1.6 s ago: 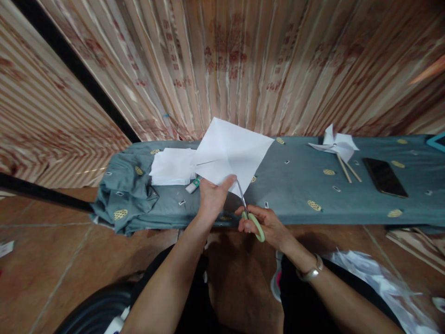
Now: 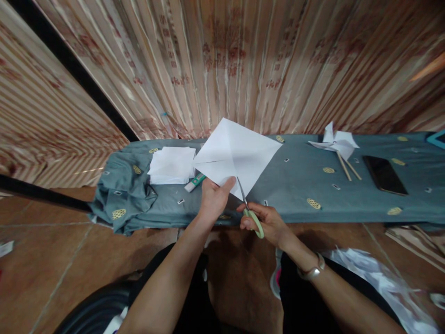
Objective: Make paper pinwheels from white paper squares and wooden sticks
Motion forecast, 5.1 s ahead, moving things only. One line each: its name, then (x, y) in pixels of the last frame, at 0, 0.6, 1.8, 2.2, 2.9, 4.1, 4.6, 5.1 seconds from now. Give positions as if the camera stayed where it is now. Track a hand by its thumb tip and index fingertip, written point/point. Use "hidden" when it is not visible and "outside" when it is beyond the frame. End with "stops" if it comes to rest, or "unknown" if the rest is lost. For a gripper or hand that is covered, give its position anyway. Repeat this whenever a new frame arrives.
white paper square with slits: (235, 158) (236, 159) (246, 166) (246, 166) (239, 163) (264, 170) (260, 157) (245, 162)
green-handled scissors: (248, 210) (249, 209) (254, 206) (255, 207) (251, 210) (298, 174) (295, 168) (277, 168)
left hand: (235, 177)/(234, 174) (238, 178)/(236, 176) (245, 186)/(240, 185) (246, 185)/(242, 186) (241, 181)/(235, 172) (247, 180)/(243, 171) (249, 176)/(248, 179) (249, 180)/(240, 174)
right hand: (241, 221)/(237, 215) (241, 218)/(239, 213) (244, 215)/(245, 220) (243, 214)/(246, 221) (243, 218)/(240, 217) (281, 177)/(284, 177) (277, 167)/(280, 168) (262, 171)/(264, 170)

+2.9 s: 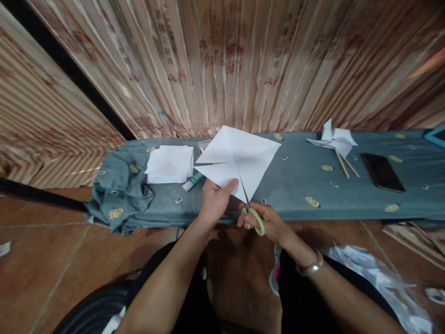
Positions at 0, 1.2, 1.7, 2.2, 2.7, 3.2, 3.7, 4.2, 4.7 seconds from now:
white paper square with slits: (236, 161) (262, 168) (258, 155) (243, 160) (221, 144) (230, 146) stops
green-handled scissors: (249, 209) (296, 171) (293, 166) (275, 166) (248, 195) stops
left hand: (238, 179)/(233, 171) (245, 178)/(241, 169) (246, 175)/(246, 178) (247, 178)/(238, 172) (229, 162)/(223, 157) (236, 166)/(229, 164) (236, 167)/(230, 161) (235, 166)/(228, 163) (234, 166)/(228, 164)
right hand: (241, 216)/(238, 216) (279, 175)/(282, 175) (275, 165)/(278, 166) (260, 169)/(262, 168) (247, 199)/(237, 198) (249, 200)/(239, 200) (248, 199)/(240, 200) (246, 202)/(239, 200) (245, 203)/(240, 201)

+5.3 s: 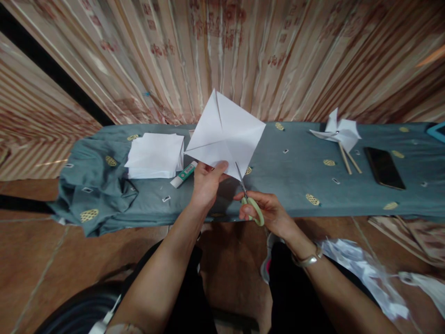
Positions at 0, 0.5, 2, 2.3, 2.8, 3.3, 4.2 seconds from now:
white paper square with slits: (225, 136) (224, 136) (233, 140) (238, 145) (244, 148) stops
green-handled scissors: (246, 197) (246, 196) (249, 195) (252, 193) stops
left hand: (231, 162)/(223, 157) (231, 162)/(222, 156) (237, 166)/(228, 162) (242, 170)/(233, 166) (245, 174)/(236, 168) stops
right hand: (241, 208)/(236, 203) (240, 207)/(236, 202) (242, 202)/(237, 201) (243, 200)/(242, 200) (248, 198)/(245, 195) (247, 199)/(245, 198) (243, 200)/(243, 200)

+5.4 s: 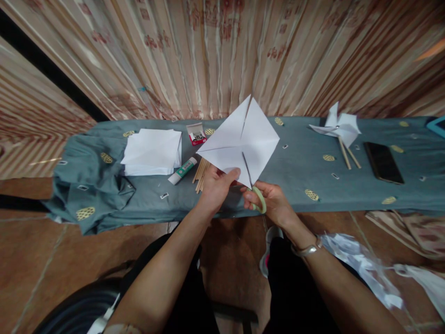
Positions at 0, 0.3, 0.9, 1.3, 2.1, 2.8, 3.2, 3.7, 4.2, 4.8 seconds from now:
white paper square with slits: (241, 144) (240, 143) (224, 135) (226, 146) (258, 163) (239, 161) (218, 145) (222, 145) (225, 145) (226, 146)
green-handled scissors: (252, 188) (252, 188) (251, 194) (277, 189) (294, 166) (274, 169) (251, 197) (243, 202) stops
left hand: (243, 169)/(234, 165) (243, 170)/(234, 165) (229, 160)/(221, 156) (229, 166)/(223, 157) (226, 159)/(237, 159) (248, 175)/(240, 167) (227, 159)/(220, 152) (231, 160)/(223, 152) (232, 162)/(225, 153) (234, 163)/(222, 147)
right hand: (241, 195)/(243, 196) (241, 195)/(242, 197) (244, 204)/(239, 198) (269, 194)/(267, 194) (277, 176)/(280, 170) (256, 178)/(260, 173) (243, 207)/(238, 202) (237, 212)/(232, 212) stops

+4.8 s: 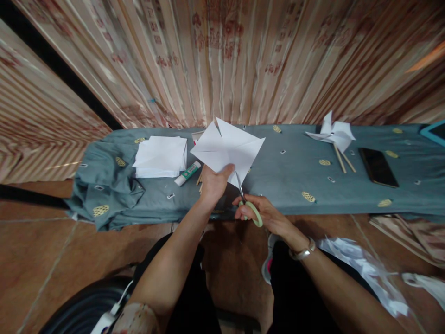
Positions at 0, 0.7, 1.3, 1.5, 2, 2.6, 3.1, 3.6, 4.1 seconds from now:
left hand: (234, 165)/(224, 152) (232, 165)/(227, 158) (229, 161)/(226, 158) (226, 159)/(225, 157) (225, 158)/(225, 156) (226, 158)/(226, 157) (226, 158)/(226, 158) (225, 163)/(226, 161) (226, 164)/(224, 162)

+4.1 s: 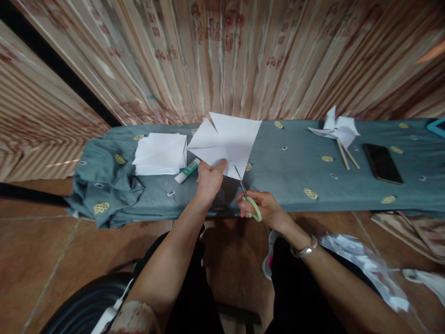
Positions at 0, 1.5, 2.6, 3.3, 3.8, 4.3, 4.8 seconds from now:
white paper square with slits: (225, 145) (239, 151) (239, 154) (239, 154) (237, 153) (235, 152) (235, 157)
green-handled scissors: (246, 195) (251, 191) (251, 192) (252, 191) (251, 191) (251, 196) (284, 184)
left hand: (226, 160)/(225, 159) (239, 170)/(235, 171) (240, 171)/(237, 171) (241, 172)/(237, 171) (240, 172)/(236, 170) (238, 170)/(235, 166) (238, 171)/(233, 165)
right hand: (237, 204)/(237, 207) (240, 198)/(241, 201) (239, 198)/(241, 201) (238, 198)/(241, 201) (237, 198)/(241, 200) (240, 201)/(241, 206) (278, 188)/(287, 180)

